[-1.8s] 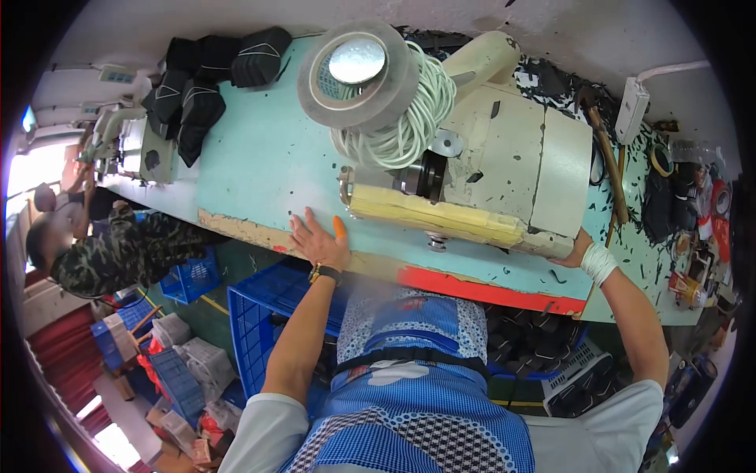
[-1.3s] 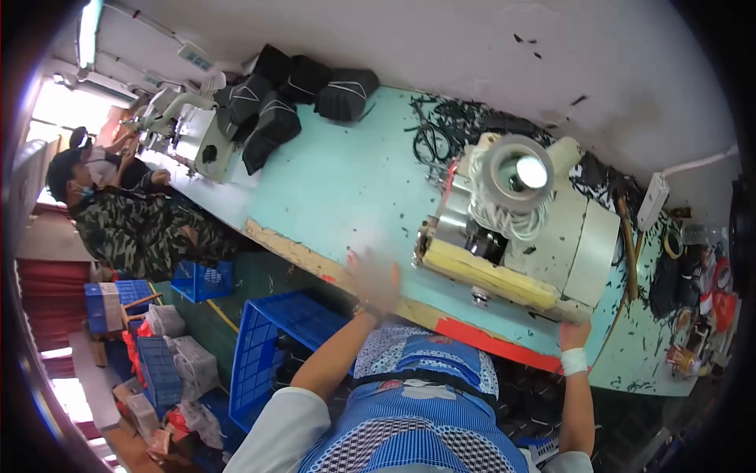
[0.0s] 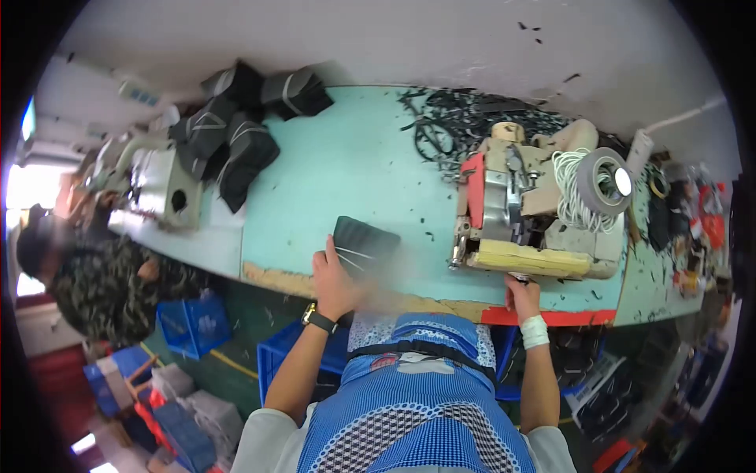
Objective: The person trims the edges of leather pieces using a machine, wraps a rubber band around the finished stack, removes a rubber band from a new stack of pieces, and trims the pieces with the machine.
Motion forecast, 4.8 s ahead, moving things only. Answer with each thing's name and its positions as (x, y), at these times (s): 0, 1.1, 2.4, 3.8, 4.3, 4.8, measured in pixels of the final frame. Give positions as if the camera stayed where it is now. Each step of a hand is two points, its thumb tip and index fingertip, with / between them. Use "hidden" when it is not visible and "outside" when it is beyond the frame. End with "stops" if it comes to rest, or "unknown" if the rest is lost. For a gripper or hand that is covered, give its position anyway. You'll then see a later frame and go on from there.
stack of dark grey leather pieces: (365, 250) (309, 284) (274, 350) (309, 241) (309, 239) (282, 239)
white rubber band: (352, 255) (308, 272) (274, 317) hidden hidden hidden
left hand: (372, 274)/(327, 238) (283, 270)/(316, 280) (224, 347)/(301, 314) (314, 234)/(288, 213) (311, 228)/(284, 216) (298, 245)/(254, 213)
right hand: (506, 277)/(507, 287) (330, 301)/(334, 297) (342, 310)/(341, 302) (334, 235)/(329, 251) (332, 231)/(333, 246) (385, 240)/(402, 236)

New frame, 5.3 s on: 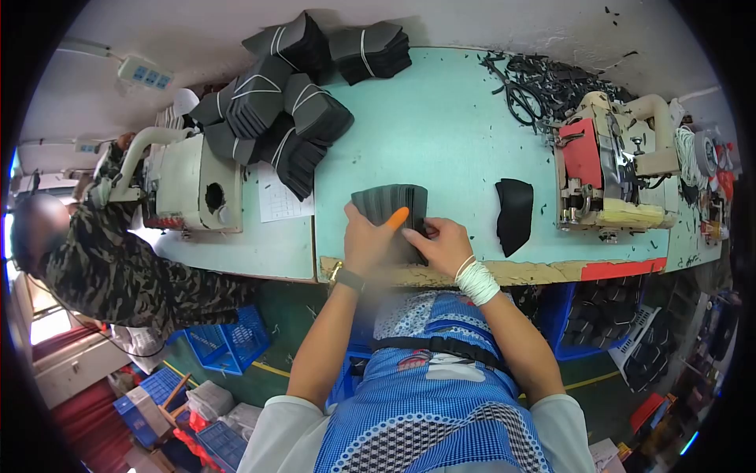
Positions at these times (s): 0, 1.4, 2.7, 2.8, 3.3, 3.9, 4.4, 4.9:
stack of dark grey leather pieces: (391, 219) (397, 223) (398, 224) (396, 225) (405, 228) (413, 256) (416, 250) (430, 250)
left hand: (406, 212)/(362, 206) (364, 201)/(350, 191) (400, 220)/(398, 218) (396, 223)/(394, 219) (398, 224)/(391, 212) (393, 233)/(412, 230) (400, 231)/(413, 222) (432, 249)/(427, 208)
right hand: (410, 232)/(434, 238) (419, 215)/(427, 216) (410, 240)/(431, 232) (416, 239)/(433, 232) (412, 239)/(429, 223) (419, 244)/(430, 246) (425, 257)/(436, 250) (535, 230)/(534, 229)

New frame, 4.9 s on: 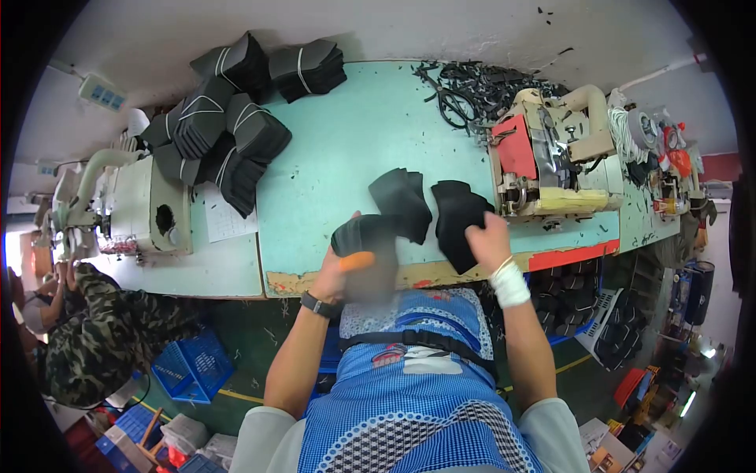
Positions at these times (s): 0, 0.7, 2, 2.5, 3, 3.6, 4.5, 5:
stack of dark grey leather pieces: (367, 254) (347, 234) (328, 241) (369, 257) (351, 248) (344, 256) (337, 239) (355, 241)
left hand: (368, 253)/(362, 215) (343, 216)/(350, 205) (324, 230)/(323, 207) (353, 226)/(370, 210) (347, 229)/(351, 203) (328, 226)/(332, 214) (333, 213)/(338, 203) (363, 221)/(362, 201)
right hand: (471, 225)/(471, 225) (406, 220)/(410, 196) (327, 259)/(335, 229) (376, 245)/(381, 252) (476, 223)/(482, 213) (393, 231)/(402, 202) (344, 238)/(356, 224) (359, 246)/(362, 240)

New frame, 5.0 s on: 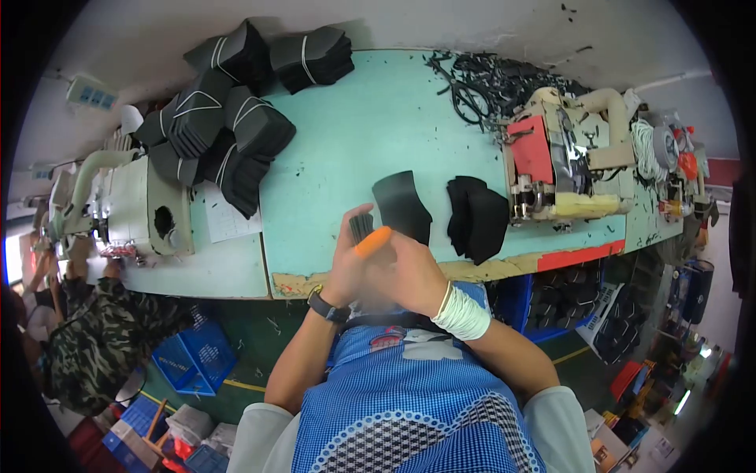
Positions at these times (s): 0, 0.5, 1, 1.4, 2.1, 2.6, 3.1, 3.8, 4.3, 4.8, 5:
stack of dark grey leather pieces: (369, 251) (401, 219) (406, 206) (422, 206) (404, 203) (401, 190) stops
stack of black leather pieces: (477, 219) (485, 224) (469, 218) (466, 215) (461, 209) (470, 281) (520, 293) (542, 238) (546, 234) stops
left hand: (378, 230)/(375, 206) (394, 204)/(396, 189) (395, 207)/(394, 206) (424, 210)/(393, 179) (400, 203)/(395, 196) (496, 289)/(493, 199) (577, 295)/(574, 251) (579, 206)/(566, 201) (577, 194)/(570, 196) (568, 190)/(560, 195) (575, 190)/(563, 189)
right hand: (375, 259)/(377, 251) (511, 228)/(502, 216) (495, 227)/(505, 227) (490, 221)/(493, 222) (467, 227)/(492, 197) (516, 290)/(473, 257) (586, 272)/(526, 259) (597, 251)/(581, 237) (592, 240)/(583, 236) (597, 237)/(587, 227) (596, 237)/(588, 227)

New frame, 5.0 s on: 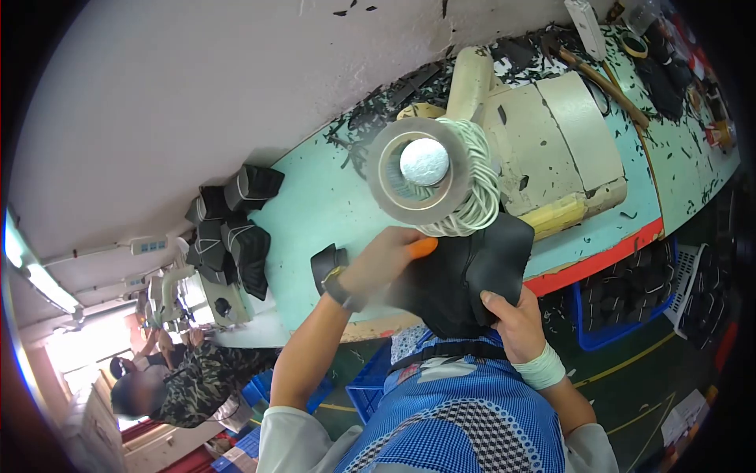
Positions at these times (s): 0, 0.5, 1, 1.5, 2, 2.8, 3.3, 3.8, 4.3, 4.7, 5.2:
stack of black leather pieces: (463, 278) (466, 277) (473, 272) (478, 268) (479, 266) (485, 264) (493, 264) (496, 265) (508, 260) (527, 257) (694, 169)
left hand: (434, 244)/(440, 238) (433, 252)/(436, 255) (427, 265)/(438, 248) (427, 246)/(431, 238) (429, 254)/(434, 241) (434, 255)/(438, 250) (436, 259)/(445, 254) (437, 257)/(433, 254) (434, 254)/(437, 263) (459, 234)/(449, 264) (438, 308)/(442, 307)
right hand: (486, 295)/(481, 279) (495, 291)/(492, 271) (499, 292)/(497, 268) (499, 293)/(499, 270) (497, 295)/(500, 270) (499, 295)/(506, 274) (503, 298)/(515, 264) (502, 299)/(528, 259) (506, 302)/(533, 262) (516, 297)/(542, 258) (604, 231)/(600, 205)

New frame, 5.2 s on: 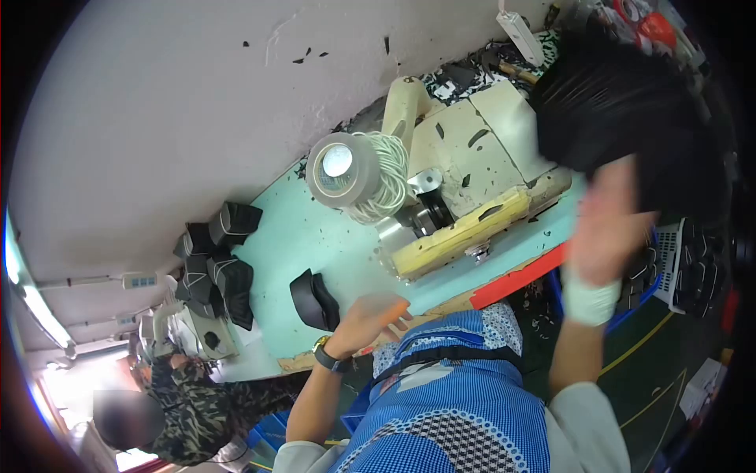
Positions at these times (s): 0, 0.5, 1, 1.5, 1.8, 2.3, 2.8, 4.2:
stack of black leather pieces: (614, 124) (445, 307) (415, 346) (394, 379) (399, 360) (403, 292) (391, 292) (425, 268)
left hand: (401, 308)/(406, 308) (419, 343)/(425, 332) (413, 366)/(422, 310) (374, 401)/(384, 342) (375, 372)/(396, 333) (395, 280)/(393, 254) (377, 257)/(376, 229) (363, 250)/(364, 220)
right hand: (535, 205)/(530, 185) (468, 309)/(455, 293) (464, 330)/(454, 323) (419, 377)/(397, 356) (429, 354)/(398, 342) (427, 313)/(427, 287) (409, 295)/(401, 294) (429, 290)/(419, 281)

